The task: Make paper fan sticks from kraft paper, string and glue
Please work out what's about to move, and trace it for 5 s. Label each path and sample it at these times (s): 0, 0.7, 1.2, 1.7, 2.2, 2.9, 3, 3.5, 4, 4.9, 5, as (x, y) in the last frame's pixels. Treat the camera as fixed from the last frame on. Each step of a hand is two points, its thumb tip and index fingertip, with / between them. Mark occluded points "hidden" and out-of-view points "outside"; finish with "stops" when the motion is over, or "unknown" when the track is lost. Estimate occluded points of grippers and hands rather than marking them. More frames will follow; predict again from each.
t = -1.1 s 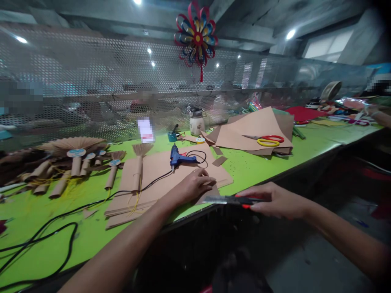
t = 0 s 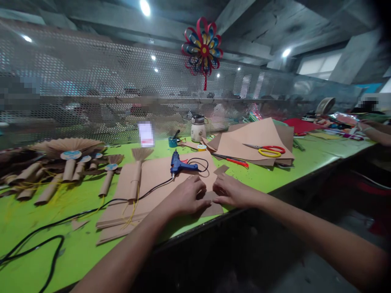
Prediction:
small kraft paper piece: (212, 205) (199, 192) (188, 176) (189, 176) (191, 174) (193, 174) (194, 174) (196, 177) (195, 184) (194, 180) (194, 180)
left hand: (211, 203)/(203, 197) (198, 181)/(192, 183) (184, 163)/(178, 175) (182, 164)/(184, 172) (187, 165)/(185, 166) (188, 167)/(189, 163) (188, 167)/(189, 162) (190, 170)/(191, 165) (193, 168)/(188, 181) (192, 169)/(191, 176) (192, 169)/(191, 177)
right hand: (214, 200)/(218, 195) (205, 186)/(205, 180) (191, 167)/(198, 171) (194, 164)/(198, 174) (197, 160)/(198, 169) (196, 164)/(192, 161) (197, 164)/(191, 161) (199, 165)/(196, 162) (196, 171)/(193, 170) (193, 167)/(194, 171) (193, 166)/(194, 171)

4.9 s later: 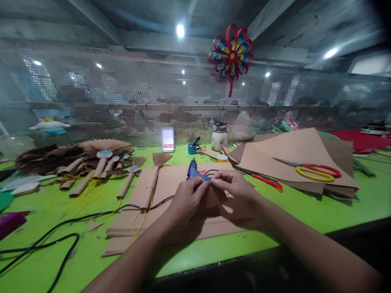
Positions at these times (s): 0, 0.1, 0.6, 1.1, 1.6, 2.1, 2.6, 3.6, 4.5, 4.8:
left hand: (211, 183)/(209, 192) (211, 184)/(209, 193) (210, 184)/(211, 193) (209, 184)/(207, 194) (214, 186)/(211, 194) (212, 187)/(210, 195) (214, 186)/(209, 194) (214, 186)/(212, 193) stops

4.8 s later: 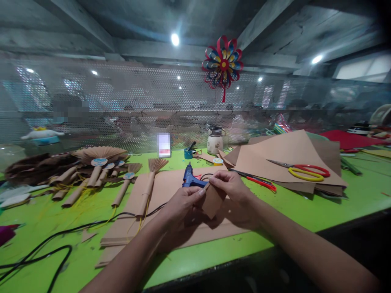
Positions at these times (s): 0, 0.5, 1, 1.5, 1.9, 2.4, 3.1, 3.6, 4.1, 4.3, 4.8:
small kraft paper piece: (211, 200) (212, 199) (211, 201) (211, 205) (211, 205) (211, 206) (210, 208) (209, 203) (210, 200) (209, 199) (205, 200)
left hand: (208, 190)/(209, 199) (204, 191)/(211, 200) (207, 192)/(209, 203) (208, 191)/(210, 201) (210, 194)/(206, 206) (207, 193)/(207, 202) (208, 192)/(204, 201) (207, 192)/(199, 200) (204, 189)/(199, 196) (204, 191)/(196, 196) (200, 194)/(195, 196)

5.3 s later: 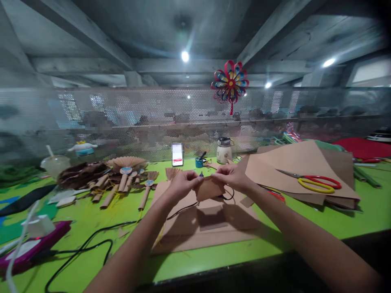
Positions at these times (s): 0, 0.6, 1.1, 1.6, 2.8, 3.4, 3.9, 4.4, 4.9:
small kraft paper piece: (210, 189) (215, 197) (211, 197) (212, 198) (212, 194) (209, 194) (215, 221) (215, 222) (215, 224)
blue hot glue gun: (201, 175) (201, 175) (201, 175) (201, 175) (201, 175) (201, 175) (201, 175) (207, 189) (195, 183)
left hand: (204, 181)/(200, 187) (206, 191)/(206, 194) (205, 189)/(203, 194) (206, 190)/(204, 194) (205, 188)/(204, 191) (211, 194)/(213, 193) (215, 204)/(211, 210) (214, 215)/(208, 220) (211, 218)/(208, 222)
right hand: (212, 177)/(217, 182) (218, 181)/(221, 189) (216, 186)/(217, 190) (215, 186)/(217, 189) (220, 180)/(215, 185) (218, 194)/(221, 197) (215, 211)/(218, 214) (217, 196)/(220, 195) (205, 189)/(209, 188)

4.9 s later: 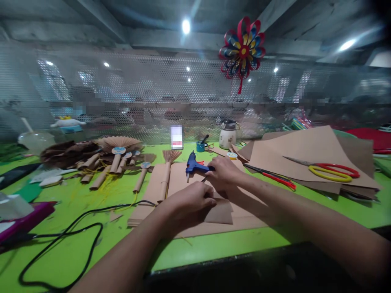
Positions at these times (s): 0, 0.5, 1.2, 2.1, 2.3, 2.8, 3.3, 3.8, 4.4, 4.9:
left hand: (215, 203)/(210, 207) (215, 200)/(212, 203) (215, 200)/(212, 207) (212, 200)/(208, 203) (209, 201)/(208, 202) (213, 207)/(208, 207) (207, 199)/(206, 206) (209, 201)/(206, 209) (210, 207)/(209, 213) (217, 198)/(212, 205)
right hand: (207, 173)/(211, 172) (218, 169)/(217, 170) (228, 197)/(231, 204) (222, 198)/(222, 201) (224, 198)/(223, 201) (229, 199)/(227, 203) (229, 200)/(229, 204) (230, 202)/(230, 205) (229, 205)/(230, 211) (231, 204)/(232, 209)

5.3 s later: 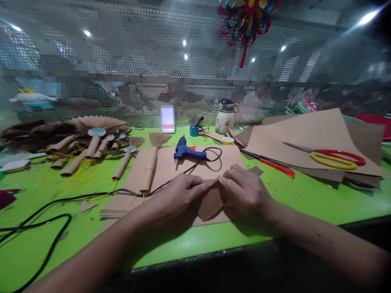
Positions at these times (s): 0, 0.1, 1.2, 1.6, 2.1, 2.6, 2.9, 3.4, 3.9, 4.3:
small kraft paper piece: (211, 199) (210, 201) (213, 195) (214, 195) (212, 192) (214, 194) (215, 194) (215, 192) (232, 198) (225, 181)
right hand: (225, 189)/(219, 190) (226, 189)/(217, 184) (219, 191)/(224, 201) (220, 193)/(219, 195) (223, 190)/(220, 194) (221, 190)/(223, 196) (222, 188)/(225, 194) (226, 176)/(228, 184) (236, 184)/(222, 174) (234, 182)/(233, 189)

